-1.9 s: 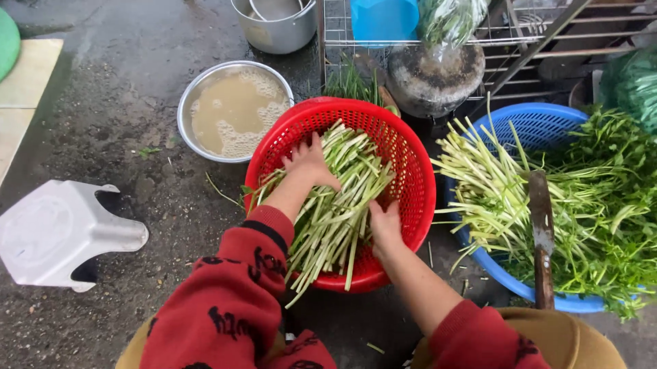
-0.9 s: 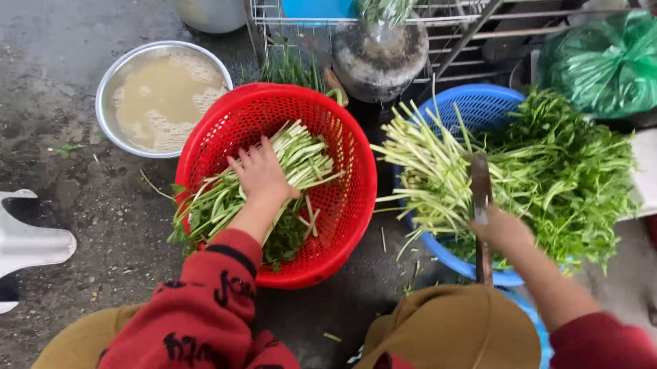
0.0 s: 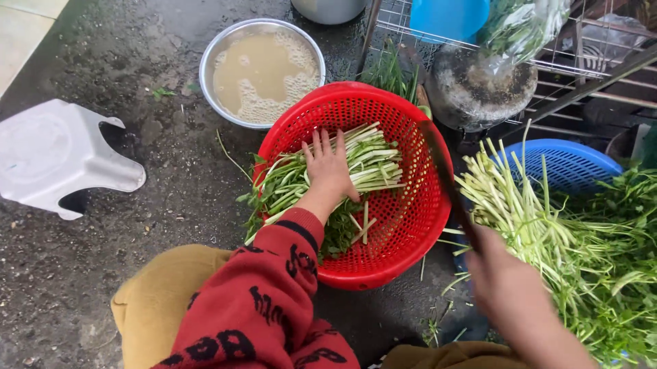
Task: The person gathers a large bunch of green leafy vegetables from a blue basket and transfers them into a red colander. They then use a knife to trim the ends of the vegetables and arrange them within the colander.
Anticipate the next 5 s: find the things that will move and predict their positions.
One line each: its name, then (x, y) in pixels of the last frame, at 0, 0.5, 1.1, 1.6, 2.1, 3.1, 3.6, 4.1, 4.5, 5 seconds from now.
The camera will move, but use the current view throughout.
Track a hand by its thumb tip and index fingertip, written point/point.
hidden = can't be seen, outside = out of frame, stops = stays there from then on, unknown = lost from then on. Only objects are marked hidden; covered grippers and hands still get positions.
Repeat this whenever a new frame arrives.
large dark kitchen knife: (460, 208) (373, 183) (371, 184) (394, 233) (432, 215) (353, 203) (335, 196) (358, 229) (395, 258) (418, 240)
left hand: (358, 200)/(339, 130) (356, 196)/(336, 145) (345, 168)/(340, 153) (350, 183)/(336, 140) (371, 223)/(333, 158) (335, 217)/(310, 154) (329, 202)/(315, 169) (327, 201)/(314, 171) (345, 224)/(302, 165) (326, 211)/(305, 165)
right hand: (478, 255)/(485, 229) (390, 211)/(390, 204) (382, 214)/(386, 209) (408, 261)/(414, 254) (429, 229)/(438, 221) (363, 220)/(367, 219) (349, 215)/(351, 211) (379, 252)/(379, 246) (400, 274)/(408, 272) (411, 256)/(420, 252)

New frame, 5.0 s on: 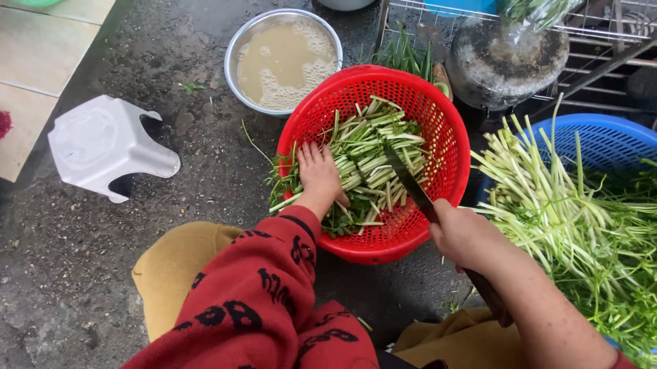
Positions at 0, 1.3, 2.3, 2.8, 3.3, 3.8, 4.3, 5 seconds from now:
large dark kitchen knife: (429, 210) (452, 188) (412, 185) (393, 189) (393, 191) (424, 189) (418, 180) (406, 173)
bunch of green leafy stalks: (354, 164) (370, 166) (362, 163) (364, 163) (367, 166) (354, 163) (370, 164) (370, 162)
left hand: (346, 194)/(325, 150) (376, 161)/(350, 127) (379, 191)/(352, 127) (370, 184)/(359, 161) (365, 173)/(353, 159) (339, 149)/(336, 123) (384, 164)/(375, 115) (371, 183)/(351, 148)
right hand: (426, 231)/(436, 229) (446, 208)/(458, 204) (420, 206)/(424, 198) (398, 212)/(401, 206) (393, 218)/(401, 214) (420, 206)/(428, 201) (417, 194)/(425, 190) (405, 194)/(414, 192)

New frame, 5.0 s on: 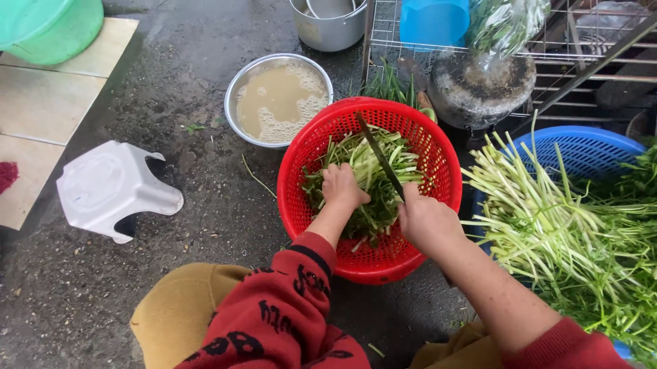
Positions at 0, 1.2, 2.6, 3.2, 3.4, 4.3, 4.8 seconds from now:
large dark kitchen knife: (398, 189) (388, 197) (381, 212) (431, 167) (409, 193) (419, 183) (397, 200)
left hand: (367, 201)/(345, 171) (341, 181)/(332, 168) (350, 193)/(338, 175) (376, 171)/(366, 165) (375, 175)/(362, 167) (394, 191)/(359, 139) (358, 188)/(343, 159)
right hand: (400, 208)/(408, 206) (393, 220)/(398, 212) (380, 219)/(380, 214) (430, 190)/(442, 182) (411, 204)/(418, 198) (421, 195)/(429, 192) (398, 214)/(406, 212)

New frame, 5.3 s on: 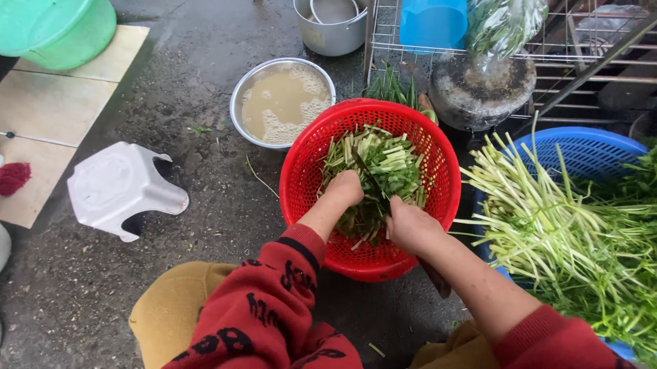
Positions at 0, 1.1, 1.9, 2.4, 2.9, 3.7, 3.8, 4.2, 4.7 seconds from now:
large dark kitchen knife: (387, 206) (395, 192) (433, 169) (449, 163) (435, 193) (473, 166) (476, 166) (480, 167) (408, 196)
bunch of green leafy stalks: (374, 179) (379, 176) (379, 176) (382, 178) (377, 175) (388, 179) (389, 179) (390, 183) (384, 179)
left hand: (355, 189)/(353, 190) (373, 156)/(355, 155) (351, 231)/(345, 212) (337, 218)/(332, 205) (315, 147)/(322, 138) (366, 169)/(375, 144) (367, 172)/(374, 150) (380, 164)/(380, 142) (367, 178)/(361, 171)
right hand: (387, 218)/(394, 215) (395, 203)/(403, 200) (427, 179)/(435, 182) (441, 177)/(446, 181) (426, 203)/(438, 205) (465, 178)/(471, 185) (465, 178)/(471, 188) (471, 180)/(476, 187) (409, 205)/(416, 203)

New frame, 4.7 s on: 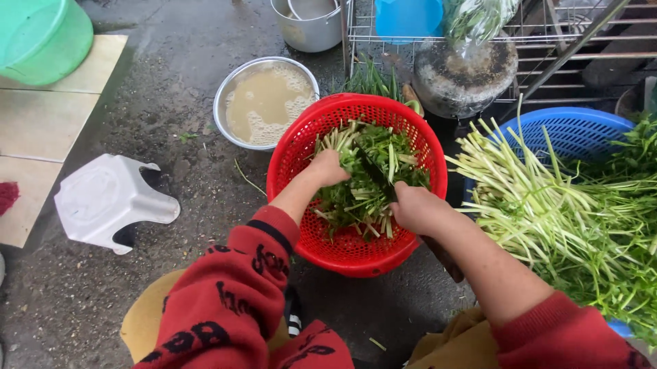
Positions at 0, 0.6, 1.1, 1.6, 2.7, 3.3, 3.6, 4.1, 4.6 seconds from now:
large dark kitchen knife: (391, 194) (438, 160) (373, 200) (373, 198) (402, 186) (415, 181) (453, 162) (456, 157) (449, 163)
left hand: (350, 178)/(344, 170) (350, 125)/(346, 124) (347, 160)/(339, 158) (311, 154)/(303, 150) (342, 176)/(339, 172) (347, 166)/(340, 147) (359, 205)/(370, 186) (321, 182)/(321, 166) (353, 183)/(335, 174)
right hand: (392, 203)/(400, 201) (427, 172)/(436, 177) (373, 211)/(381, 209) (372, 210)/(376, 206) (401, 199)/(403, 198) (409, 201)/(414, 201) (447, 170)/(456, 178) (450, 166)/(461, 175) (442, 173)/(451, 180)

